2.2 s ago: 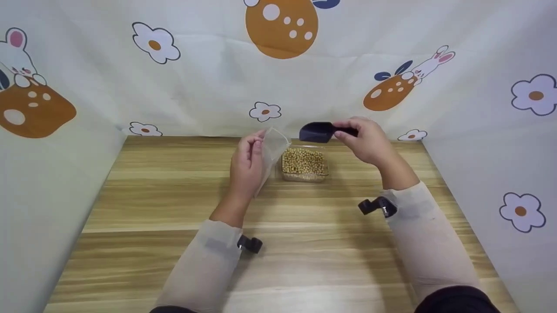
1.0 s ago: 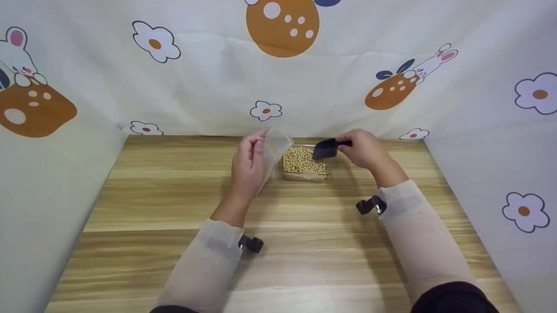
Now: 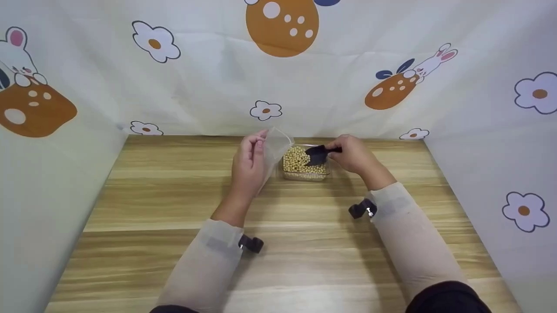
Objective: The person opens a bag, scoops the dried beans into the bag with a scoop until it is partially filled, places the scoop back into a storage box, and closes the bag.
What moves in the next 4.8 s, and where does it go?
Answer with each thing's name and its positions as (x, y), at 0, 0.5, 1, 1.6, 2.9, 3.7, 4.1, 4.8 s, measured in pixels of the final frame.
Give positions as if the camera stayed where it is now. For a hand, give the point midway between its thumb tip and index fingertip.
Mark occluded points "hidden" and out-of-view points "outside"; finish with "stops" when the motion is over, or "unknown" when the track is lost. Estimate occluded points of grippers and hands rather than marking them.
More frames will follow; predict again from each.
black plastic scoop: (319, 154) (315, 156) (312, 158) (311, 158) (323, 153) (327, 144) (325, 137) (301, 131)
right hand: (324, 155) (318, 158) (313, 160) (312, 159) (329, 155) (335, 147) (335, 140) (310, 132)

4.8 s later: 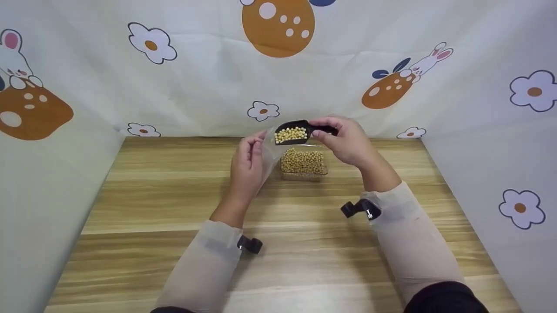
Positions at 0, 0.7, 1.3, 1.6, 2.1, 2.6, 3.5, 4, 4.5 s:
black plastic scoop: (298, 131) (290, 130) (296, 131) (305, 131) (321, 136) (323, 149) (318, 162) (313, 163) (310, 163)
right hand: (308, 132) (298, 128) (305, 130) (315, 131) (331, 138) (331, 150) (325, 162) (319, 164) (313, 165)

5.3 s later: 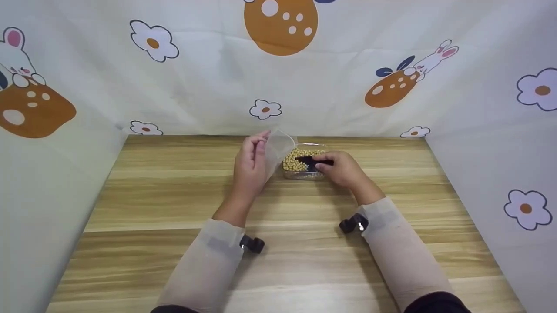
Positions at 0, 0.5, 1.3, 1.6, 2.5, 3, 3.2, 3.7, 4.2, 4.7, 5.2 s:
black plastic scoop: (309, 163) (309, 161) (315, 155) (320, 152) (325, 135) (310, 131) (303, 131) (295, 129) (298, 130) (318, 128) (327, 134)
right hand: (311, 165) (314, 164) (322, 156) (329, 153) (336, 138) (321, 132) (312, 132) (304, 128) (307, 127) (328, 129) (335, 135)

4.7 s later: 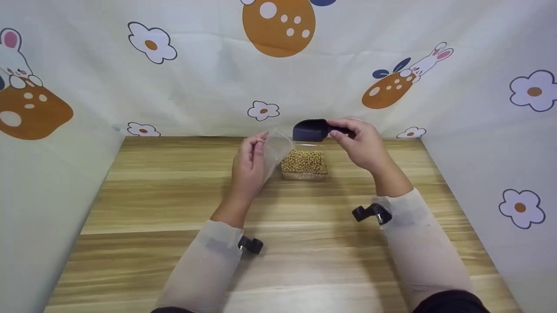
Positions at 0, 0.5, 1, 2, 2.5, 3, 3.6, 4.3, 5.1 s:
black plastic scoop: (316, 130) (325, 135) (325, 147) (316, 155) (312, 157) (308, 158) (307, 158) (312, 153) (321, 144)
right hand: (326, 130) (333, 136) (331, 147) (320, 154) (316, 157) (311, 159) (311, 158) (317, 155) (329, 146)

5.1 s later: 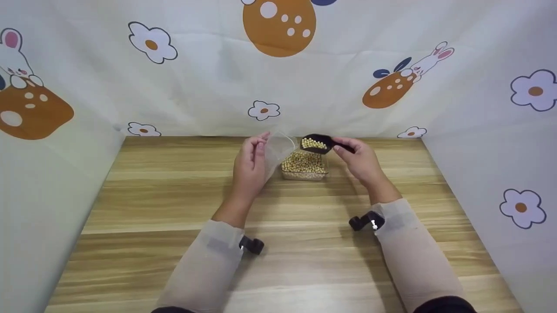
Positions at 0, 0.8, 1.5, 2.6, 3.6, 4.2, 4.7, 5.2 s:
black plastic scoop: (322, 143) (321, 131) (301, 133) (295, 134) (325, 150) (323, 160) (316, 162) (313, 164)
right hand: (329, 146) (331, 132) (310, 133) (304, 131) (333, 149) (328, 158) (320, 162) (316, 165)

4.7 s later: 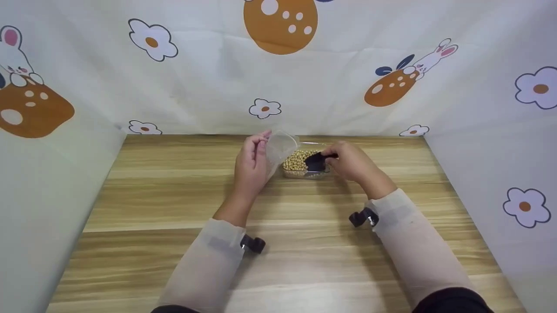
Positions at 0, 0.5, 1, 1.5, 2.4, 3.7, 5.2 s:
black plastic scoop: (318, 161) (314, 162) (310, 162) (311, 161) (320, 154) (309, 132) (312, 128)
right hand: (321, 161) (318, 163) (313, 164) (315, 164) (327, 156) (319, 131) (322, 126)

